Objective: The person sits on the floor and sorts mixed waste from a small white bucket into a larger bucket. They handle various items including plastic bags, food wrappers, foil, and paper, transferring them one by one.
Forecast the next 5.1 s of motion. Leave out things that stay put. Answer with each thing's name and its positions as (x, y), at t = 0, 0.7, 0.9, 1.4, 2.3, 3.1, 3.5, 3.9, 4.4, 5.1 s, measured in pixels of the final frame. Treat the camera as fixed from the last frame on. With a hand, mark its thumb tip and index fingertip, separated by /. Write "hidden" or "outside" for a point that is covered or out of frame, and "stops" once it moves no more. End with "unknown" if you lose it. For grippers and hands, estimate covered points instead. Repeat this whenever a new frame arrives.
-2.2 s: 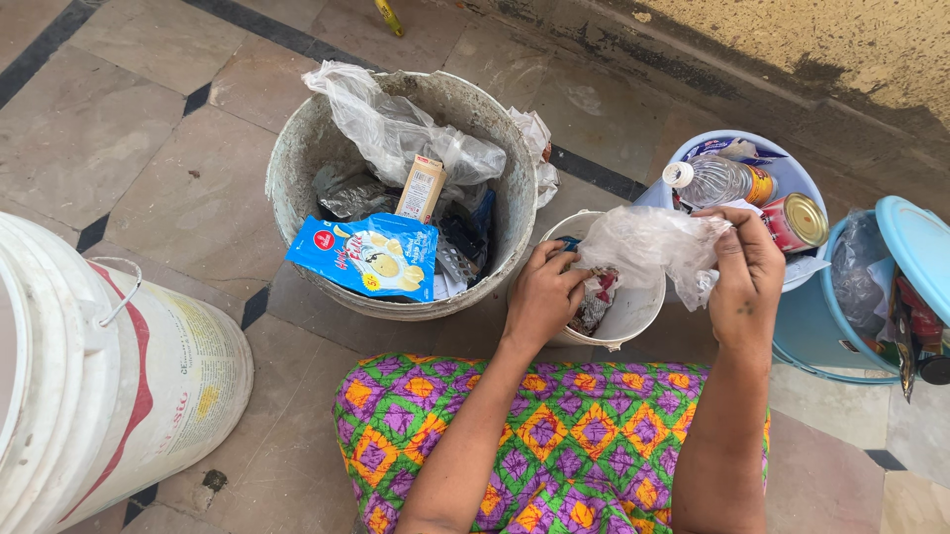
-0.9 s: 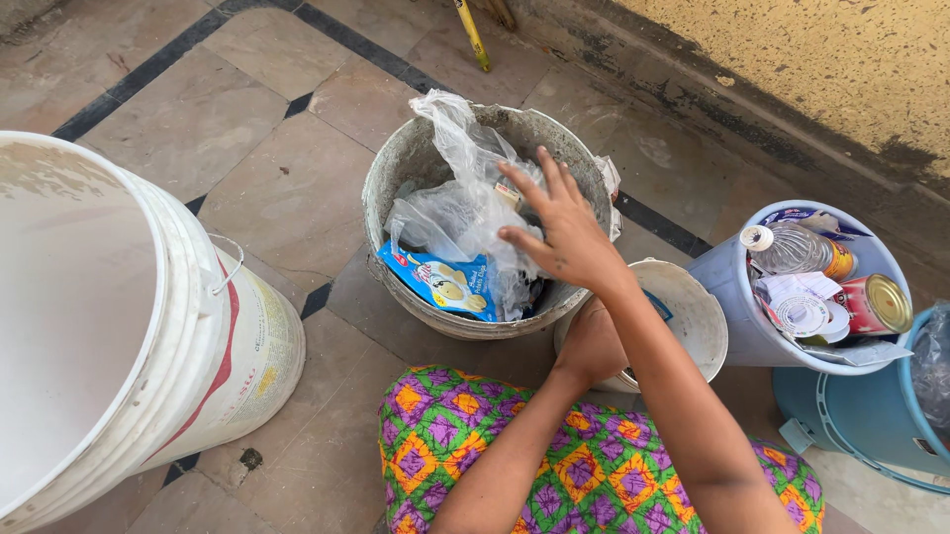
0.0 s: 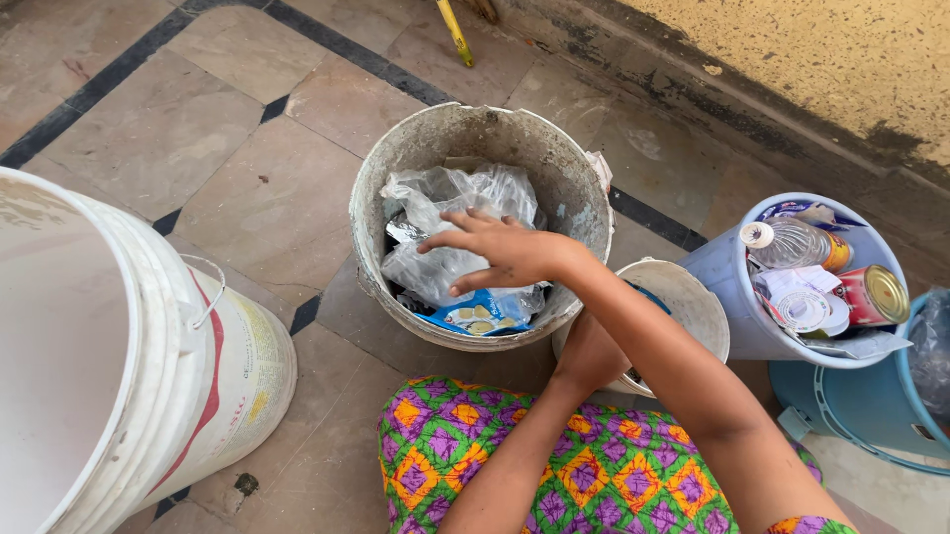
opened blue and white wrapper: hidden hidden hidden hidden (705, 314) (467, 200) stops
stained white paper piece: (661, 352) (661, 352) (661, 352) (661, 352) (661, 352) (661, 352) (661, 352) (661, 352) (657, 351) (699, 312)
left hand: (643, 332)/(639, 312) (603, 316)/(637, 281) (601, 316)/(633, 282) (602, 317)/(633, 286) (603, 319)/(630, 279) (657, 349)/(663, 322) (640, 323)/(642, 331) (627, 329)/(628, 344) (632, 327)/(630, 345) (629, 319)/(632, 340)
right hand: (455, 298)/(424, 253) (625, 300)/(629, 295) (621, 304)/(628, 304) (617, 304)/(619, 305) (752, 309)/(756, 304) (564, 240)/(561, 213) (660, 249)/(636, 255) (619, 329)/(618, 328) (623, 325)/(618, 310) (734, 301)/(712, 291)

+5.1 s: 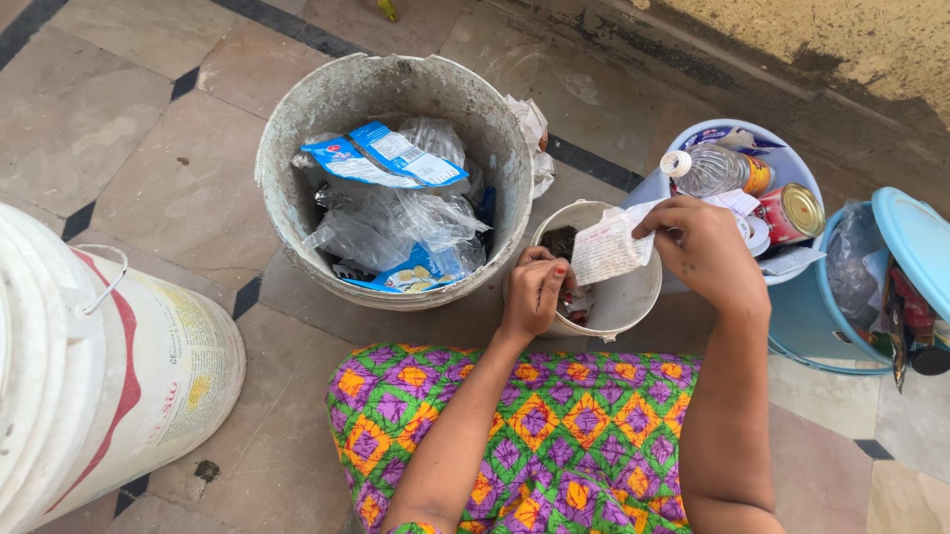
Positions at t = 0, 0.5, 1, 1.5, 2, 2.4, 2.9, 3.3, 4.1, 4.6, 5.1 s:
stained white paper piece: (613, 245) (451, 184) (387, 265) stops
dried brown leaf: (560, 240) (560, 240) (560, 240) (560, 240) (559, 241) (580, 239) (561, 160) (488, 208) stops
silver foil sheet: hidden hidden hidden hidden hidden hidden hidden hidden hidden (581, 256) (588, 198)
left hand: (560, 264)/(570, 285) (575, 276)/(574, 279) (543, 259)/(567, 283) (521, 261)/(556, 282) (531, 260)/(559, 281) (539, 258)/(566, 279) (551, 262)/(571, 284) (556, 265)/(575, 286) (529, 260)/(561, 281) stops
right hand: (659, 234)/(638, 227) (513, 226)/(486, 205) (602, 212)/(581, 212) (554, 281)/(546, 280) (554, 272)/(545, 271) (605, 250)/(584, 240) (598, 194)/(561, 168) (546, 199)/(521, 188) (581, 260)/(570, 256) (613, 250)/(607, 240) (651, 176)/(655, 150)

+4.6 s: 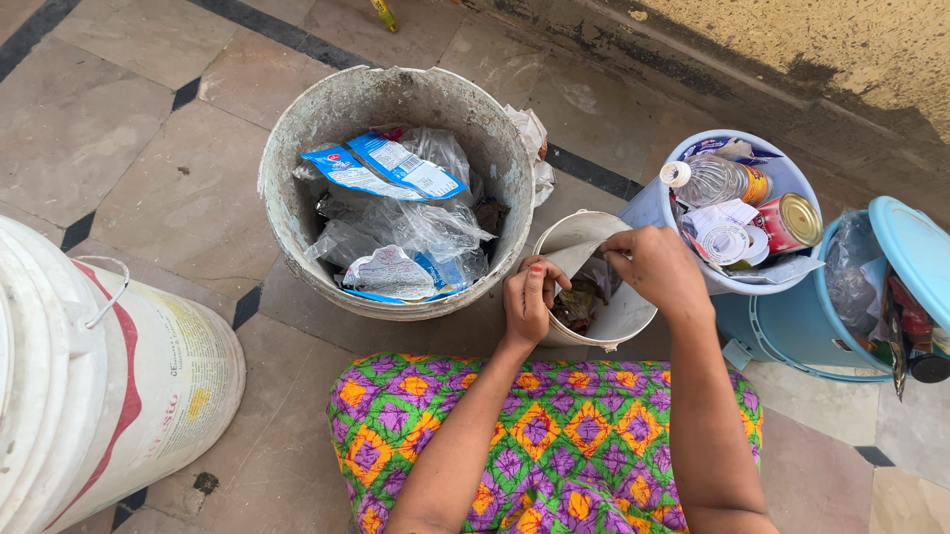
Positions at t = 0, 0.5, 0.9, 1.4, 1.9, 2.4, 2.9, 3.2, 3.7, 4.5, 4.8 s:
silver foil sheet: (582, 264) (591, 207) (475, 106) (359, 176) (365, 250) (379, 247) stops
red and yellow wrapper: hidden hidden hidden hidden hidden (563, 253) (563, 253) (549, 256) (585, 250) (482, 208) (482, 208)
left hand: (534, 266)/(564, 288) (534, 264)/(564, 284) (544, 266)/(566, 286) (550, 263)/(566, 281) (545, 269)/(563, 288) (532, 273)/(561, 292) (518, 282)/(550, 299) (527, 282)/(555, 299) (533, 274)/(558, 294) (573, 289)/(575, 288) (552, 292)/(561, 259)
right hand: (613, 257)/(607, 247) (652, 185)/(655, 160) (506, 187)/(489, 158) (414, 275)/(393, 289) (396, 289)/(376, 297) (603, 245)/(580, 248) (560, 272)/(551, 267) (550, 278)/(551, 267) (618, 251)/(618, 240) (521, 175)/(518, 153) (589, 228)/(583, 215)

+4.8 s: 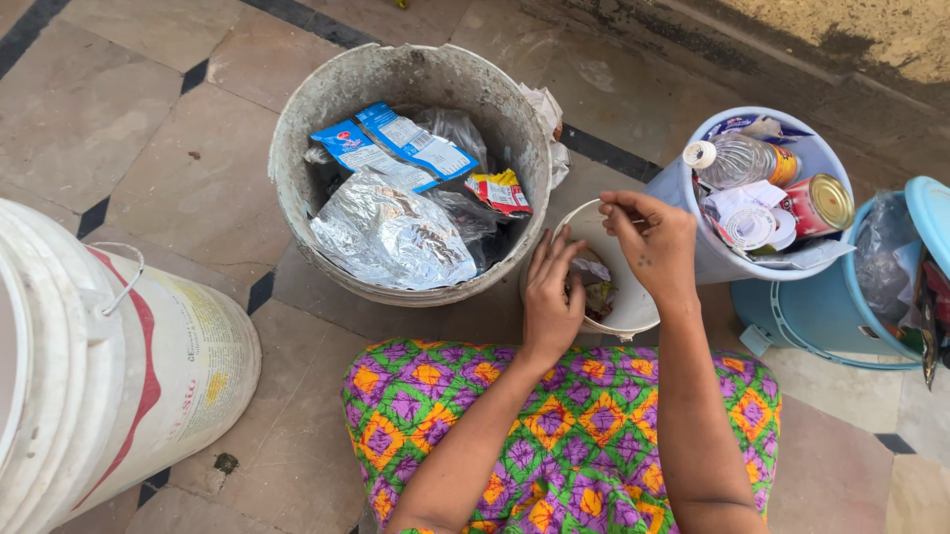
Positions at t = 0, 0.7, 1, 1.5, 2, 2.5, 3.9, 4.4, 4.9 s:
small white bucket: (600, 273) (625, 288) (625, 287) (623, 280) (629, 283) (633, 287) (623, 274) (615, 279) (624, 282)
small green wrapper: hidden hidden (577, 262) (600, 249) (496, 218) hidden hidden hidden hidden
wilted leaves with pink flower: hidden hidden hidden hidden hidden (588, 287) (539, 131) (498, 151) (498, 151)
left hand: (572, 276)/(582, 242) (555, 282)/(582, 237) (552, 286)/(583, 236) (554, 280)/(581, 233) (562, 272)/(576, 236) (569, 265)/(593, 241) (564, 260)/(574, 232) (559, 260)/(578, 242) (566, 272)/(581, 246)
right hand: (613, 209)/(606, 196) (600, 293)/(572, 284) (575, 289)/(545, 281) (628, 267)/(610, 257) (562, 230)/(528, 202) (599, 273)/(582, 270) (552, 157)/(535, 131) (607, 248)/(594, 248) (563, 276)/(554, 272)

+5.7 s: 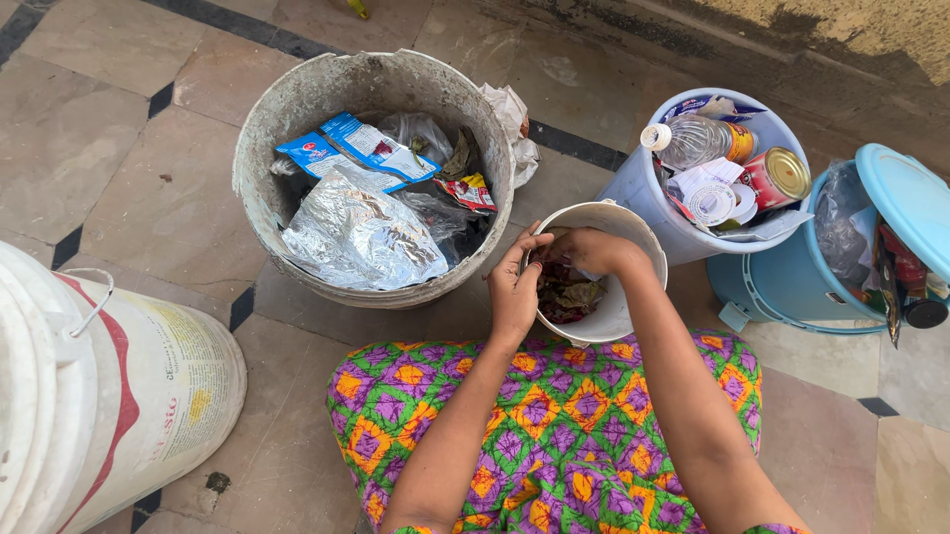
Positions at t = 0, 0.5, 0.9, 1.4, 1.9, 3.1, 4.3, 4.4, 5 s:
clump of dark red petals: (561, 267) (540, 224) (444, 176) stops
small crumpled white paper scrap: (571, 267) (571, 267) (571, 267) (573, 268) (575, 269) (441, 145) stops
translucent white square sheet: hidden hidden hidden hidden hidden hidden (578, 283) (567, 270) (520, 131)
right hand: (575, 259)/(548, 257) (578, 248)/(543, 225) (572, 207)/(555, 197) (567, 277)/(566, 263) (594, 265)/(574, 266) (586, 257)/(568, 258) (578, 280)/(576, 270) (589, 278)/(584, 268) (612, 157)/(611, 145)

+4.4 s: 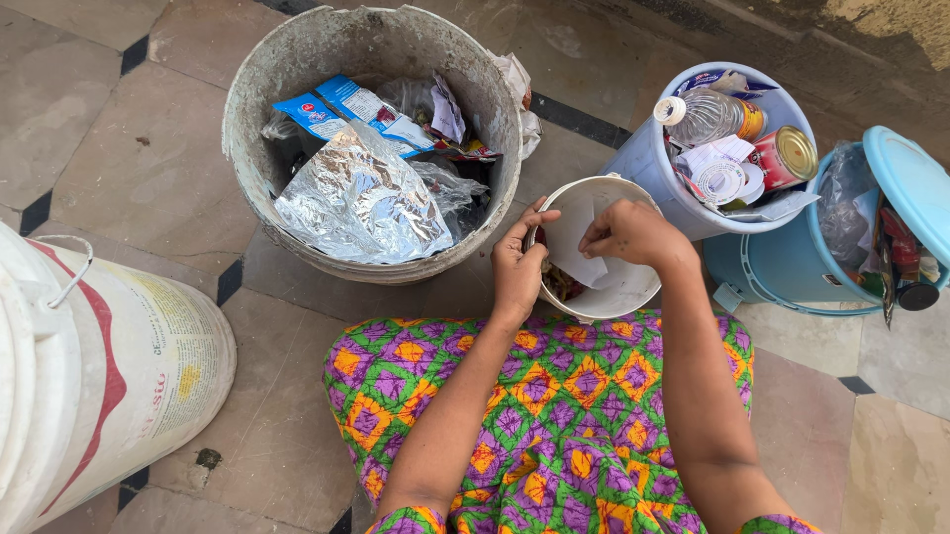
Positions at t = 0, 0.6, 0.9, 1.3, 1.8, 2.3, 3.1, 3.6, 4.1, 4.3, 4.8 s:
small white bucket: (598, 249) (595, 240) (592, 240) (595, 253) (599, 259) (597, 259) (586, 257) (580, 260) (597, 265) stops
translucent white square sheet: (574, 248) (563, 90) (329, 138) stops
yellowish leaf scraps: hidden hidden hidden (554, 268) (544, 264) (544, 268) (549, 200) (410, 133) stops
right hand: (593, 256)/(587, 246) (640, 128)/(639, 114) (510, 138)/(496, 113) (601, 197)/(582, 196) (544, 252)/(538, 233) (531, 254)/(531, 240) (554, 181)/(557, 160) (571, 204)/(553, 218) (540, 253)/(539, 238) stops

